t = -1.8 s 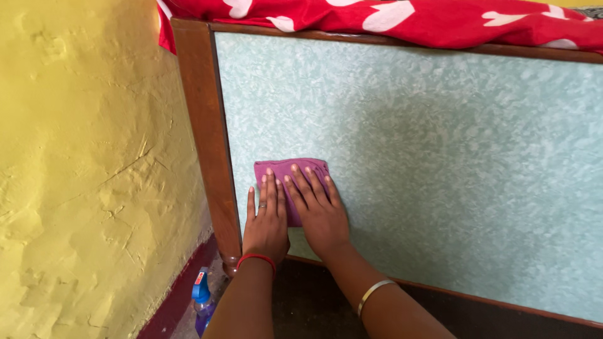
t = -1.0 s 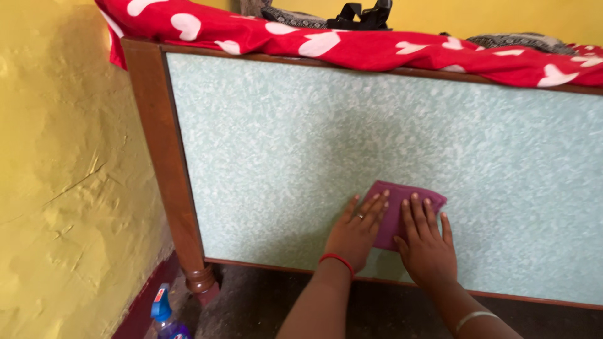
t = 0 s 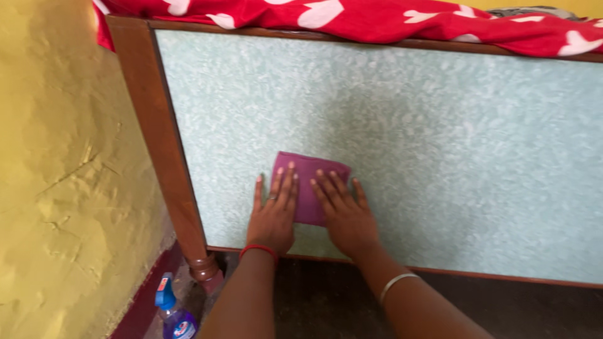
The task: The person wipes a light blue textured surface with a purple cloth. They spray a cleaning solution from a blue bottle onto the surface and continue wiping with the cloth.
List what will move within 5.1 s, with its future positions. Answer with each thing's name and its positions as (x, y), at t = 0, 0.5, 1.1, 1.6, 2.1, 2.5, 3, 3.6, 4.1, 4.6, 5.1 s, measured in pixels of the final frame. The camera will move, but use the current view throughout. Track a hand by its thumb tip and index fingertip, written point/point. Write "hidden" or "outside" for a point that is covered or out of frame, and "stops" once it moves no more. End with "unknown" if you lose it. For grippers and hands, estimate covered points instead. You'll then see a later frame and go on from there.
purple cloth: (309, 188) (366, 207) (241, 208) (288, 202) (359, 202) (231, 190) (275, 175) (388, 162) (233, 168) (271, 144) (418, 134)
left hand: (281, 216)/(293, 176) (328, 230)/(351, 193) (226, 247)/(223, 197) (274, 234)/(278, 190) (337, 226)/(351, 186) (228, 226)/(214, 180) (276, 205)/(260, 163) (371, 193)/(379, 158) (250, 207)/(224, 166) (283, 180)/(262, 137) (407, 162)/(413, 124)
right hand: (331, 212)/(316, 180) (374, 244)/(375, 198) (264, 237)/(249, 204) (309, 234)/(304, 198) (355, 232)/(367, 195) (246, 217)/(234, 185) (285, 200)/(280, 169) (371, 190)/(398, 159) (238, 189)/(228, 162) (284, 164)/(277, 135) (413, 165)/(423, 129)

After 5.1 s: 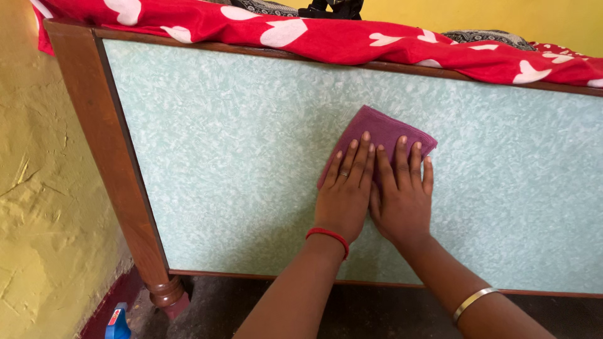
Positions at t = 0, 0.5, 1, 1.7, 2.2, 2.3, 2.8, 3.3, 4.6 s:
purple cloth: (377, 153) (256, 124) (177, 199) (383, 127) (261, 100) (234, 93) (220, 95) (320, 102) (215, 108)
left hand: (367, 180)/(372, 143) (240, 166)/(237, 119) (178, 231)/(169, 195) (385, 158)/(390, 121) (246, 151)/(245, 89) (219, 155)/(216, 84) (236, 147)/(214, 83) (329, 141)/(326, 89) (238, 147)/(210, 99)
right hand: (373, 183)/(381, 148) (253, 154)/(248, 116) (181, 224)/(173, 193) (394, 159)/(399, 122) (254, 143)/(255, 87) (224, 150)/(225, 79) (231, 147)/(220, 86) (336, 151)/(335, 93) (233, 138)/(216, 98)

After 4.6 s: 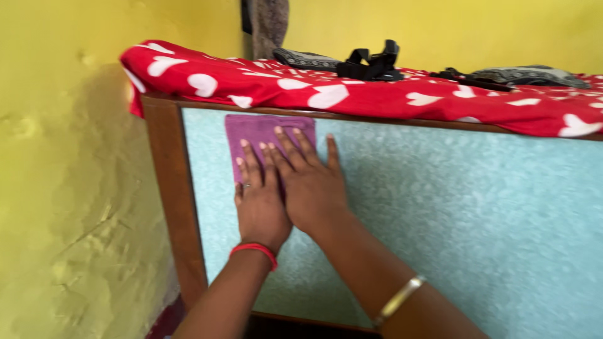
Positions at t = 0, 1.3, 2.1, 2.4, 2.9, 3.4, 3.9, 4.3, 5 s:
purple cloth: (269, 153) (221, 188) (434, 189) (437, 192) (252, 216) (316, 216) (464, 249) (308, 241) (359, 261)
left hand: (287, 187)/(265, 145) (231, 227)/(212, 181) (439, 219)/(443, 183) (429, 228)/(435, 191) (267, 255)/(249, 213) (306, 258)/(309, 216) (443, 283)/(456, 247) (283, 281)/(295, 240) (337, 299)/(349, 260)
right hand: (284, 180)/(271, 145) (221, 207)/(219, 184) (447, 220)/(455, 189) (437, 216)/(443, 196) (256, 241)/(250, 210) (321, 250)/(321, 216) (445, 281)/(468, 246) (318, 270)/(310, 236) (375, 295)/(363, 260)

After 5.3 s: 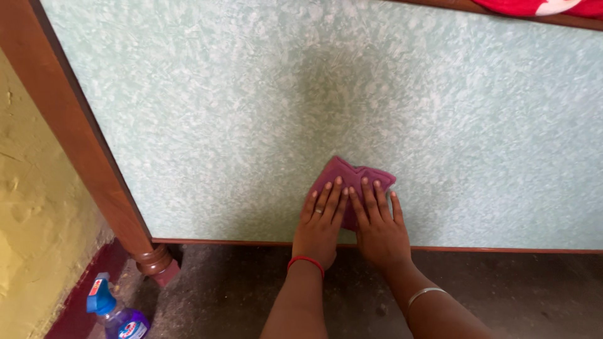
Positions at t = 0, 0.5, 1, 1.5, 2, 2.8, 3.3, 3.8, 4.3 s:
purple cloth: (351, 191) (221, 189) (220, 181) (409, 171) (277, 138) (317, 174) (338, 195) (198, 212) (268, 216)
left hand: (329, 230)/(345, 189) (235, 217)/(219, 184) (243, 203)/(218, 176) (394, 210)/(411, 170) (266, 187)/(265, 139) (303, 223)/(313, 171) (312, 245)/(327, 194) (212, 249)/(197, 216) (287, 246)/(270, 215)
right hand: (359, 223)/(353, 189) (236, 210)/(215, 183) (236, 200)/(222, 172) (414, 206)/(421, 168) (285, 170)/(277, 132) (330, 208)/(321, 172) (350, 224)/(335, 191) (213, 236)/(199, 209) (287, 241)/(267, 212)

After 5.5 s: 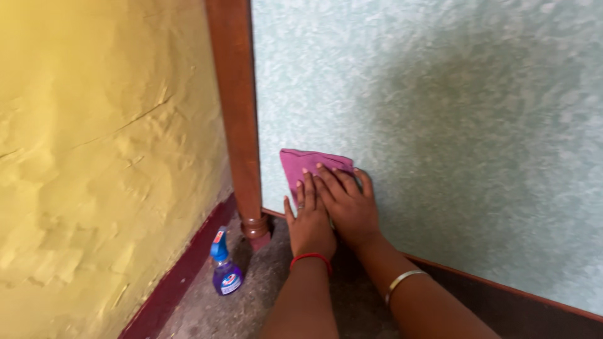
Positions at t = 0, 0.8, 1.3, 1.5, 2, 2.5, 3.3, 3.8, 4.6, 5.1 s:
purple cloth: (316, 176) (265, 202) (258, 216) (259, 217) (266, 205) (399, 154) (550, 172) (550, 157) outside outside
blue spray bottle: (224, 266) (223, 253) (222, 246) (226, 245) (249, 242) (299, 210) outside outside (594, 188) (580, 186)
left hand: (325, 216)/(314, 174) (237, 241)/(209, 208) (232, 256)/(207, 235) (234, 249)/(222, 235) (254, 227)/(242, 214) (327, 170)/(318, 167) outside outside outside/(602, 137) outside/(574, 147)
right hand: (323, 197)/(317, 175) (283, 212)/(268, 196) (278, 229)/(261, 211) (280, 229)/(262, 211) (291, 214)/(268, 197) (429, 182)/(412, 147) (546, 199)/(550, 169) (560, 189)/(559, 164) outside outside

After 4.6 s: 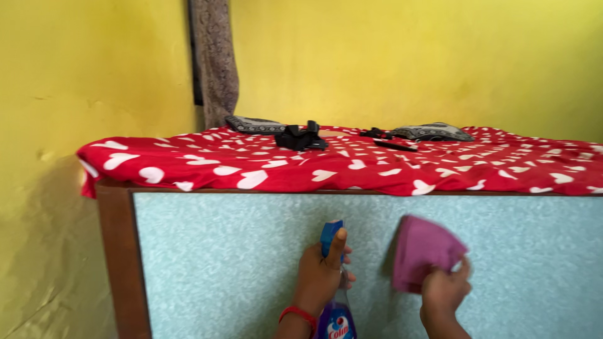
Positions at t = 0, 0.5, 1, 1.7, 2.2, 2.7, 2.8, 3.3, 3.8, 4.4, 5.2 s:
purple cloth: (426, 252) (414, 266) (415, 268) (370, 246) (226, 242) (391, 221) (419, 224) (420, 221) (351, 216) (186, 216) (425, 225)
blue spray bottle: (334, 292) (334, 291) (272, 295) (207, 304) (198, 300) (219, 312) (225, 310) (231, 312) (196, 314) (179, 314) (237, 316)
left hand: (341, 230)/(347, 256) (334, 226)/(342, 262) (263, 222)/(279, 256) (198, 237)/(220, 263) (205, 258)/(195, 270) (238, 276)/(212, 279) (242, 277)/(218, 273) (233, 270)/(228, 263) (201, 273)/(196, 274) (183, 274)/(177, 270) (243, 273)/(235, 280)
right hand: (436, 269)/(457, 254) (406, 268)/(436, 249) (398, 269)/(428, 248) (344, 254)/(365, 222) (200, 266)/(191, 232) (361, 242)/(376, 204) (387, 241)/(407, 205) (382, 228)/(416, 199) (315, 204)/(359, 192) (169, 236)/(149, 209) (387, 235)/(419, 204)

